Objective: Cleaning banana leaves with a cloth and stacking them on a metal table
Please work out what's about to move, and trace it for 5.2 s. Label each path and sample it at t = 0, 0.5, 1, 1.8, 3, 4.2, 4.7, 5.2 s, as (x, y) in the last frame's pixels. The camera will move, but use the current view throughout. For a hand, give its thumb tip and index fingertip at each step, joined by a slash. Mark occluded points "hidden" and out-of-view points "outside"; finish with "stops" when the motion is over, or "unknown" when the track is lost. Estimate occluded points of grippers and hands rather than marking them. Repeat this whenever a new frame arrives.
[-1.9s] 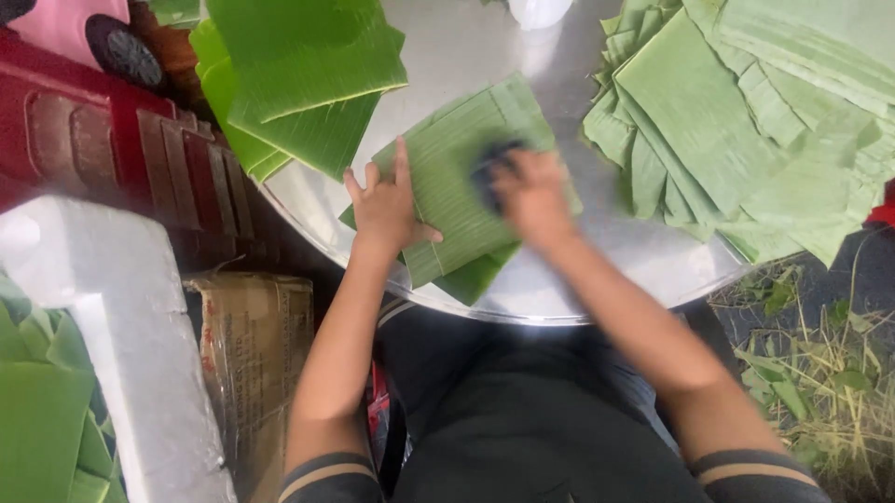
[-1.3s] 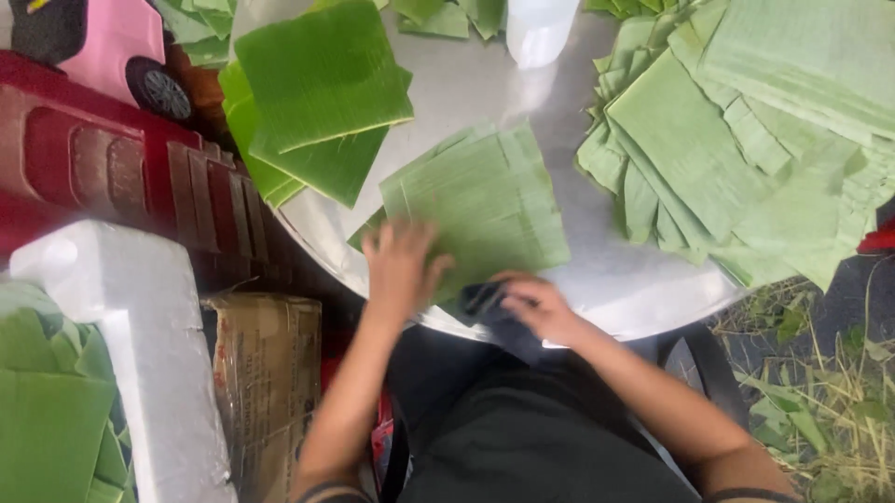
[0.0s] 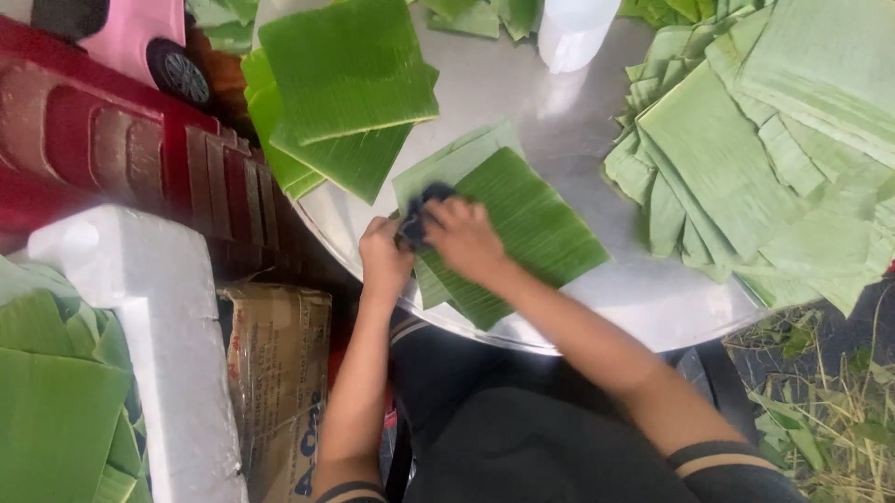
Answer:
dark blue cloth: (425, 214) (481, 228) (528, 240) (634, 239) (430, 193) (426, 210) (484, 332) (501, 171)
square banana leaf piece: (510, 238) (508, 237) (505, 238) (362, 83) stops
square banana leaf piece: (454, 156) (454, 156) (454, 156) (454, 156) (454, 156) (490, 207) (487, 223) (487, 223)
left hand: (407, 233)/(404, 221) (413, 232)/(405, 219) (413, 233)/(407, 219) (382, 222)/(341, 188) (440, 254)/(415, 210) (406, 243)/(404, 231) (430, 259)/(412, 215) (429, 272)/(411, 215)
right hand: (432, 229)/(429, 217) (481, 246)/(476, 227) (527, 255)/(521, 242) (636, 243)/(637, 230) (415, 184)/(408, 182) (426, 221)/(402, 197) (473, 320)/(454, 318) (509, 181)/(506, 159)

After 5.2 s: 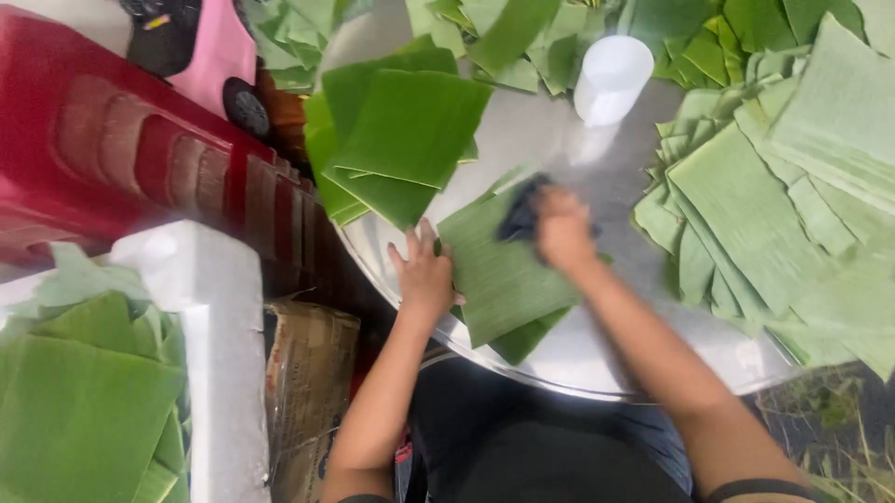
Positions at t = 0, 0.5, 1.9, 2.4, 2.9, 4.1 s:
dark blue cloth: (531, 212) (510, 209) (474, 250) (536, 186) (601, 220) (725, 283)
square banana leaf piece: (510, 265) (510, 265) (510, 265) (510, 265) (510, 265) (527, 253)
left hand: (458, 303)/(444, 248) (458, 303)/(440, 248) (476, 305)/(449, 256) (474, 308)/(450, 250) (473, 307)/(455, 255) (415, 227)/(424, 223)
right hand: (539, 222)/(537, 201) (512, 225)/(496, 206) (468, 248)/(464, 228) (522, 194)/(523, 183) (598, 234)/(599, 212) (761, 268)/(756, 245)

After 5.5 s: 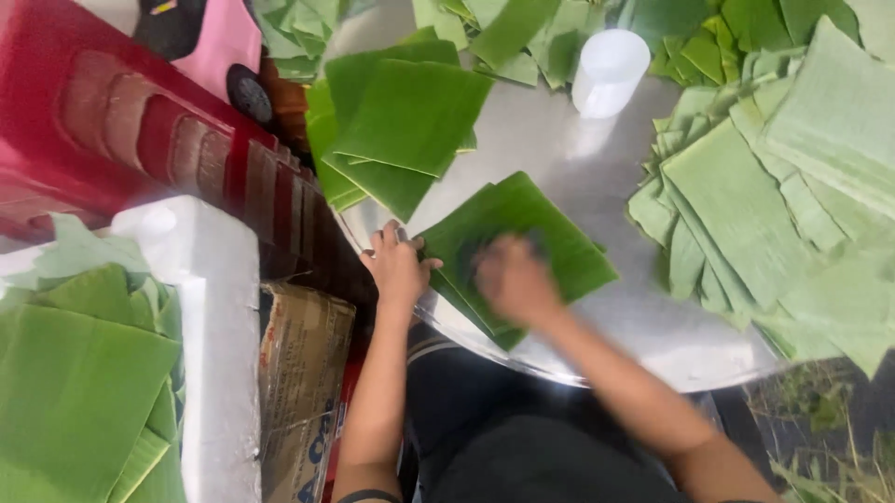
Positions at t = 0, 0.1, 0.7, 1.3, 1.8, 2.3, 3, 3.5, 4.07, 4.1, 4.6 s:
dark blue cloth: (489, 256) (483, 296) (642, 245) (644, 246) (565, 249) (636, 230) (710, 235) (707, 244) (561, 231) (542, 230) (580, 202)
square banana leaf piece: (520, 251) (520, 251) (520, 254) (418, 138) stops
square banana leaf piece with split edge: (482, 316) (482, 316) (482, 316) (482, 316) (482, 316) (493, 264) (515, 258) (504, 205) (514, 195) stops
left hand: (437, 265)/(422, 243) (436, 266)/(421, 243) (437, 262)/(426, 252) (376, 196)/(345, 180) (462, 288)/(444, 263) (530, 347)/(544, 315) (575, 282)/(594, 270) (563, 231)/(570, 221) (464, 255)/(455, 227) (465, 257)/(455, 228) (470, 264)/(458, 235)
right hand: (490, 269)/(488, 256) (468, 311)/(462, 289) (651, 243)/(653, 226) (649, 242)/(651, 227) (579, 236)/(590, 213) (670, 203)/(677, 189) (758, 216)/(769, 197) (746, 221)/(757, 205) (560, 224)/(570, 197) (538, 224)/(546, 195) (551, 194)/(552, 179)

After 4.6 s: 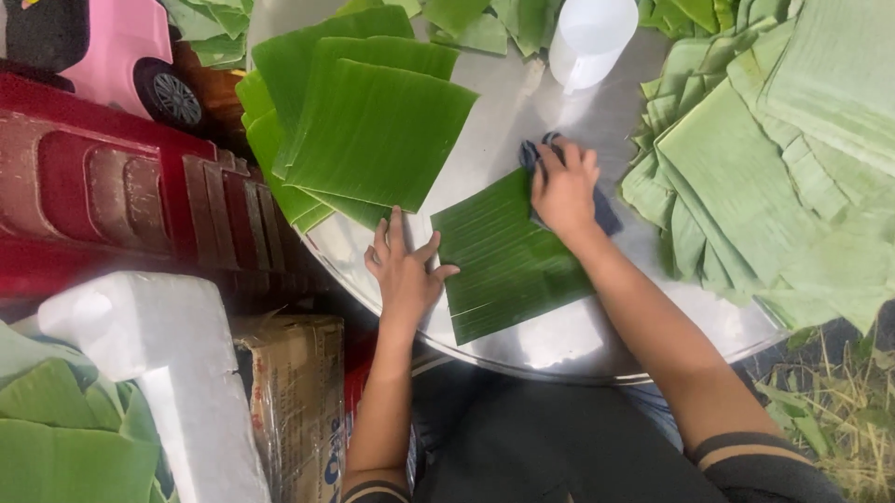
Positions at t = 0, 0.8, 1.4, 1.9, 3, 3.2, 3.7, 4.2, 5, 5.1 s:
dark blue cloth: (566, 184) (473, 240) (548, 253) (473, 303) (620, 273) (637, 297) (653, 311) (724, 298) (521, 229) (502, 248)
square banana leaf piece with split edge: (512, 256) (512, 256) (512, 256) (512, 256) (517, 250) (526, 252) (559, 193) (544, 258) (522, 259) (522, 259)
left hand: (458, 274)/(440, 243) (427, 278)/(427, 253) (436, 288)/(445, 270) (428, 317)/(429, 297) (435, 227)/(431, 210) (443, 234)/(439, 224) (460, 228)/(455, 239) (508, 349)/(512, 339) (491, 316)/(455, 266) (489, 318)/(455, 270)
right hand: (534, 179)/(534, 161) (431, 246)/(419, 225) (542, 241)/(530, 228) (445, 329)/(430, 307) (620, 265)/(626, 256) (630, 287)/(636, 278) (659, 290)/(668, 284) (738, 282)/(749, 274) (480, 240)/(471, 216) (464, 264)/(452, 238)

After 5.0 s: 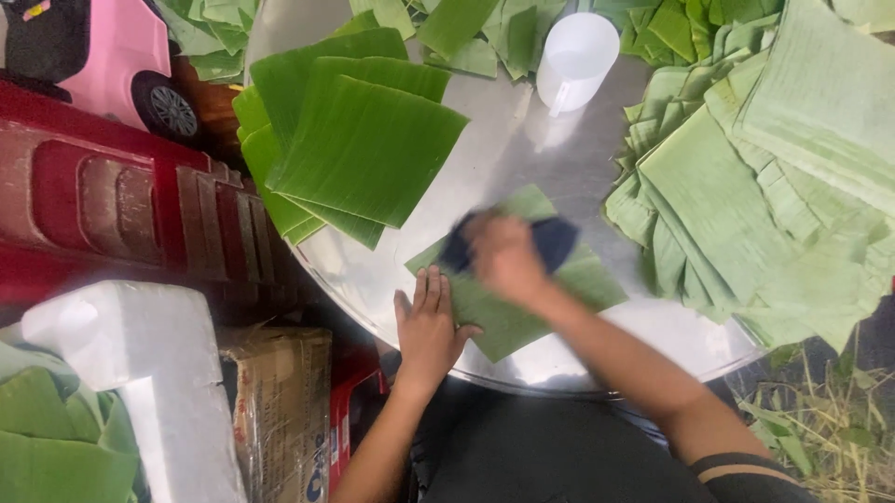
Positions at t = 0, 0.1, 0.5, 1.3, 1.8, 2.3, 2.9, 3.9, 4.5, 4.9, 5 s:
dark blue cloth: (510, 245) (491, 263) (518, 226) (560, 210) (572, 239) (589, 234) (473, 260) (466, 263) (412, 309) (520, 309) (502, 304)
left hand: (479, 331)/(444, 280) (478, 332)/(445, 284) (478, 333)/(444, 279) (478, 332)/(444, 277) (479, 332)/(444, 278) (479, 332)/(444, 278) (536, 287)/(506, 239) (500, 277)/(498, 257) (442, 309)/(444, 286) (553, 321)/(554, 297) (538, 325)/(540, 301)
right hand: (469, 255)/(462, 231) (454, 278)/(442, 252) (490, 216)/(485, 200) (550, 220)/(537, 203) (559, 253)/(547, 236) (582, 237)/(570, 226) (522, 241)/(512, 222) (529, 234)/(520, 213) stops

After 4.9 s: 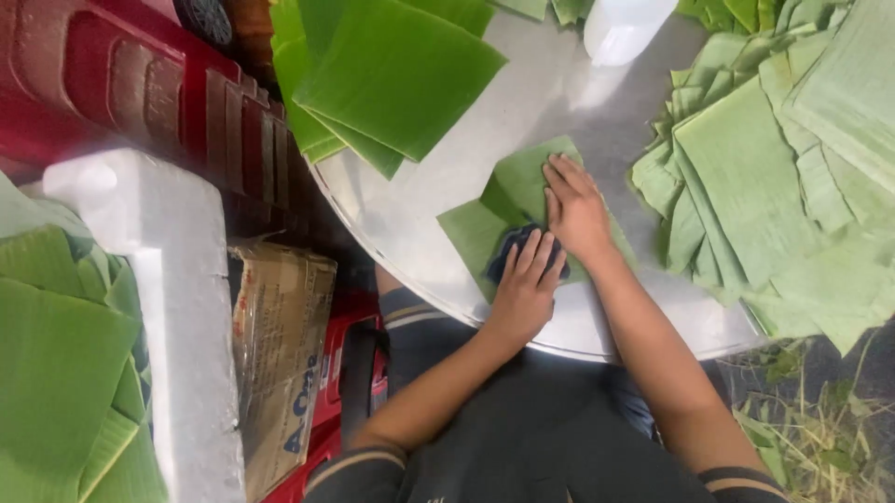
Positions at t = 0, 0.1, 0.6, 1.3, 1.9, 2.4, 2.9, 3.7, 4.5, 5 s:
dark blue cloth: (526, 256) (509, 249) (404, 255) (415, 268) (399, 262) (400, 263) (672, 258) (794, 355) (841, 379) (746, 335)
square banana leaf piece with split edge: (531, 221) (531, 221) (531, 221) (520, 215) (483, 189) (366, 55) stops
bunch of pale banana leaves: (850, 91) (850, 91) (850, 91) (850, 91) (850, 91) (850, 91) (850, 91) (850, 91) outside (596, 236)
left hand: (558, 273)/(563, 247) (542, 276)/(547, 251) (425, 260)/(425, 237) (441, 289)/(452, 271) (418, 279)/(430, 263) (421, 276)/(430, 260) (685, 312)/(713, 281) (736, 182)/(776, 149) (761, 148)/(759, 151) (601, 302)/(602, 309)
right hand: (546, 182)/(545, 161) (547, 183)/(545, 162) (547, 184)/(545, 164) (558, 192)/(594, 150) (515, 120)/(516, 122) (444, 44)/(444, 23) (709, 277)/(650, 245) (884, 391)/(830, 318) outside/(856, 349) (819, 363)/(774, 303)

